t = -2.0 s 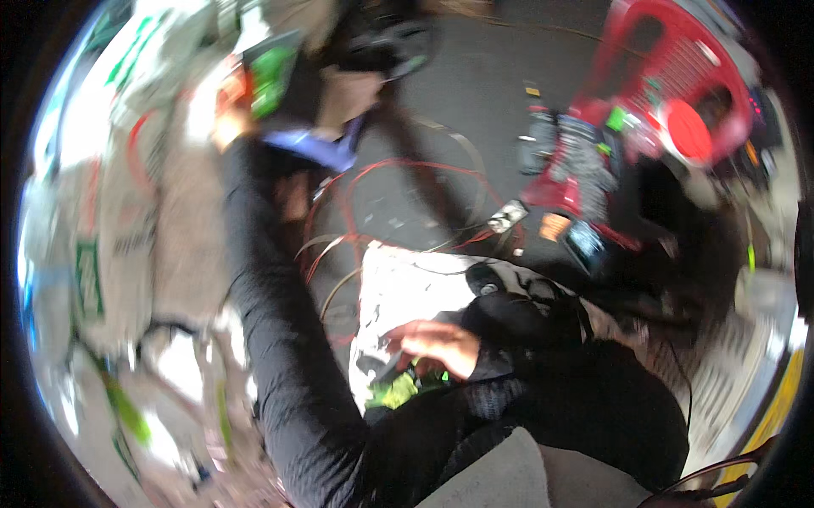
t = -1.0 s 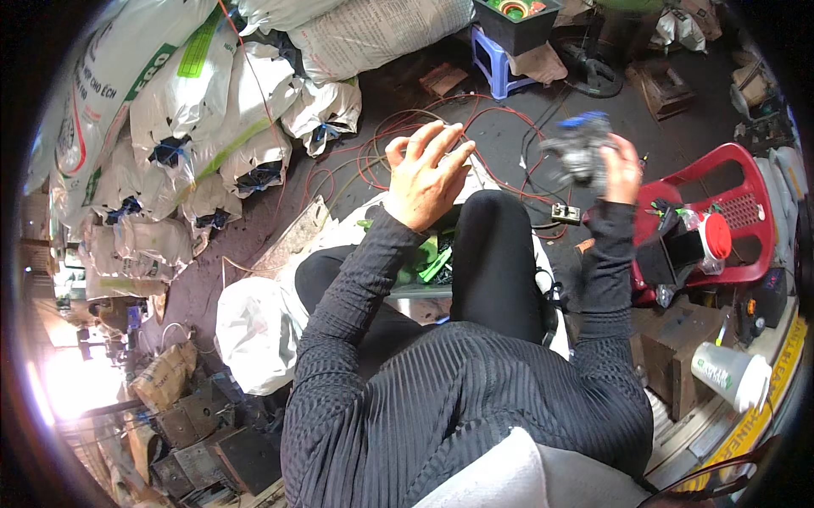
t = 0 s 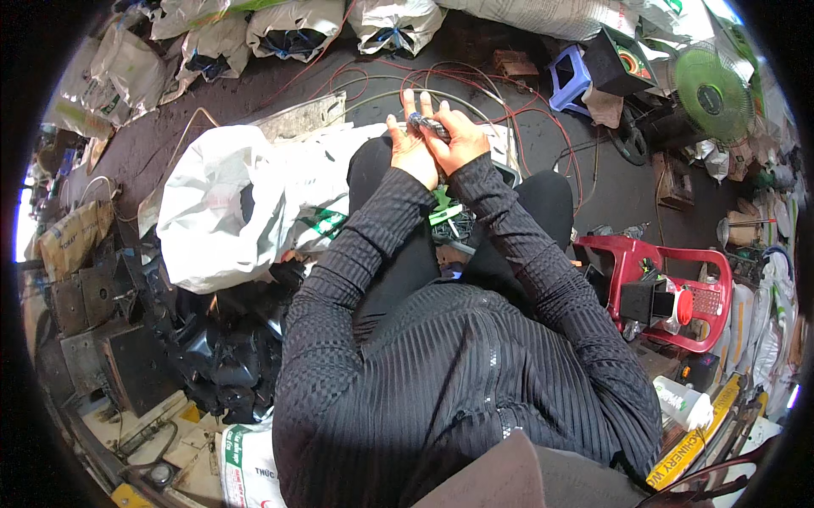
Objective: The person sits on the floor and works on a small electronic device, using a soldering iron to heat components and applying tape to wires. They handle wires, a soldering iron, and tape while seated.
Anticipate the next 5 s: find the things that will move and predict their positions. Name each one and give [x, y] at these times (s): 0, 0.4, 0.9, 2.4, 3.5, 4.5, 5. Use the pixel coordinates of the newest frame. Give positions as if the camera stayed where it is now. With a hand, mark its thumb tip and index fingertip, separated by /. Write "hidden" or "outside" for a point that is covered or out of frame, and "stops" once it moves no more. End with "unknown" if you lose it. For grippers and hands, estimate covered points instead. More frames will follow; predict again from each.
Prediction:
grey knit glove with blue cuff: [429, 124] [422, 167] [413, 184] hidden [454, 176] [464, 180] [479, 186]
yellow and green work glove: [421, 161] [421, 161] [421, 161] [411, 156] [432, 200] [459, 203] [474, 178]
left hand: [443, 147]/[443, 107] [443, 140]/[443, 102] [421, 142]/[425, 104] [442, 185]/[445, 174] [438, 182]/[450, 164] [459, 191]/[446, 181] [465, 194]/[463, 178]
right hand: [428, 132]/[437, 122] [419, 183]/[422, 167] [400, 200]/[399, 187] [474, 176]/[468, 172] [443, 182]/[437, 170] [470, 199]/[477, 191] [473, 201]/[469, 201]

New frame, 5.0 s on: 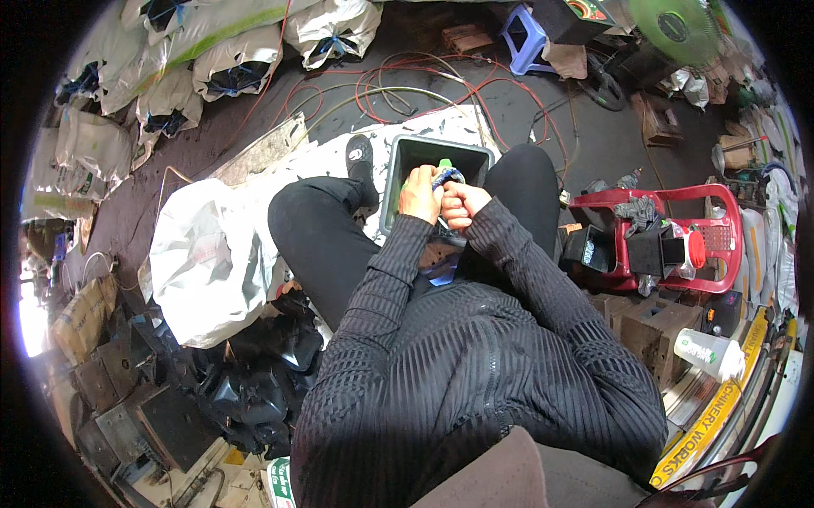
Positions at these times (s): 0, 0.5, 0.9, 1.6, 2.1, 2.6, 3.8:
grey knit glove with blue cuff: [448, 178] [479, 165] [444, 168] [477, 184] [484, 186] [509, 210] [488, 217]
yellow and green work glove: [443, 169] [448, 153] [423, 164] [444, 162] [458, 148] [468, 161] [417, 163]
left hand: [438, 187]/[432, 172] [466, 195]/[461, 182] [437, 171]/[428, 156] [476, 190]/[473, 180] [481, 192]/[481, 183] [399, 139]/[402, 138] [314, 98]/[325, 94]
right hand: [447, 193]/[443, 195] [465, 127]/[460, 130] [441, 156]/[427, 156] [450, 136]/[417, 140] [468, 124]/[437, 110] [452, 150]/[431, 120] [460, 184]/[427, 170]

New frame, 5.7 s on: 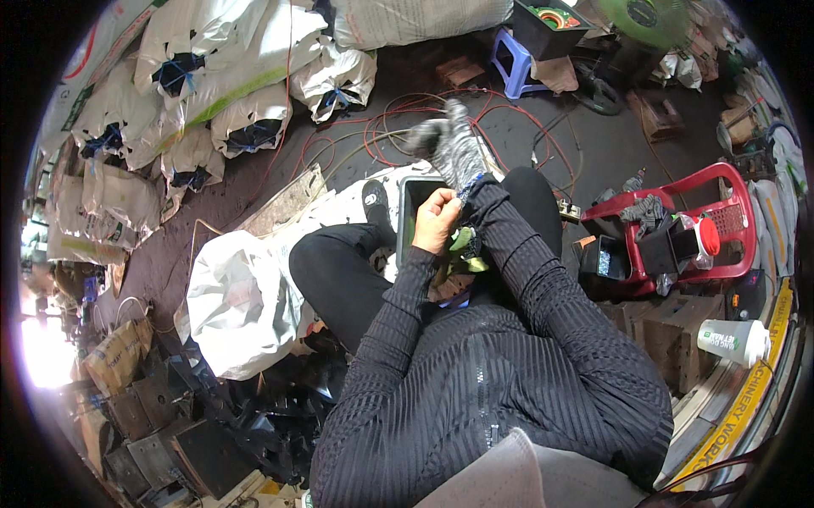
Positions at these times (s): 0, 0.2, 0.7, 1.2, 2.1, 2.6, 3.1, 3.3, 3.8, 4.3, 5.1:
grey knit glove with blue cuff: [454, 146] [440, 159] [458, 182] [469, 195] [463, 214] [474, 189] [485, 165] [490, 167] [499, 238] [534, 241] [507, 201]
yellow and green work glove: [463, 248] [440, 230] [400, 245] [453, 247] [448, 266] [439, 195] [420, 244] [475, 244] [431, 238] [491, 179] [445, 187]
left hand: [460, 202]/[457, 199] [451, 200]/[439, 188] [452, 207]/[450, 200] [470, 221]/[464, 218] [460, 234]/[459, 231] [505, 231]/[504, 227] [468, 206]/[465, 198] [466, 201]/[469, 196] [366, 157]/[383, 156] [437, 198]/[436, 183] [398, 189]/[399, 184]
right hand: [403, 163]/[414, 139] [403, 156]/[409, 143] [426, 180]/[433, 169] [437, 190]/[441, 179] [442, 204]/[432, 195] [461, 175]/[433, 180] [461, 163]/[459, 140] [474, 161]/[473, 141] [451, 255]/[427, 199] [467, 192]/[466, 162] [458, 156]/[445, 150]

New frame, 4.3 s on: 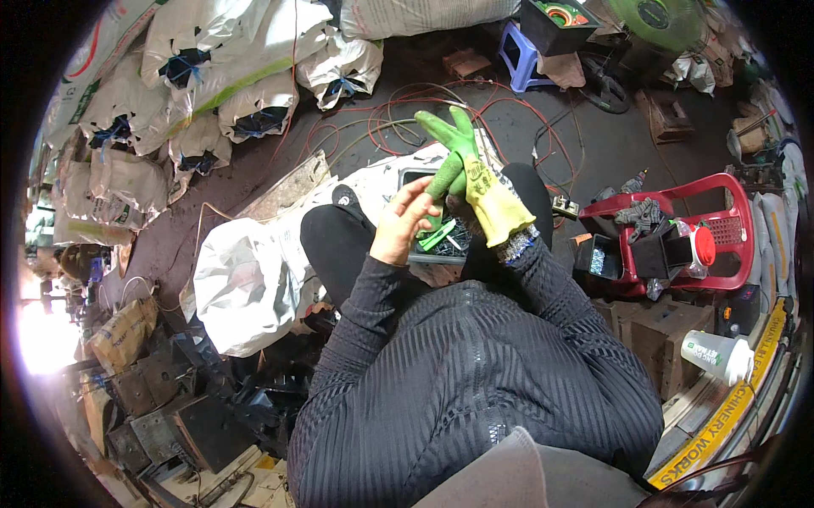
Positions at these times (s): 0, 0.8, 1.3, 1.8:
grey knit glove with blue cuff: [515, 241] [494, 200] [486, 197] [506, 195]
yellow and green work glove: [477, 180] [436, 185] [439, 181] [385, 211]
left hand: [426, 197]/[428, 181] [391, 185]/[394, 180] [444, 220]/[437, 190] [361, 188]/[375, 184]
right hand: [454, 192]/[455, 163] [449, 156]/[437, 149] [456, 156]/[448, 150] [491, 146]/[471, 147]

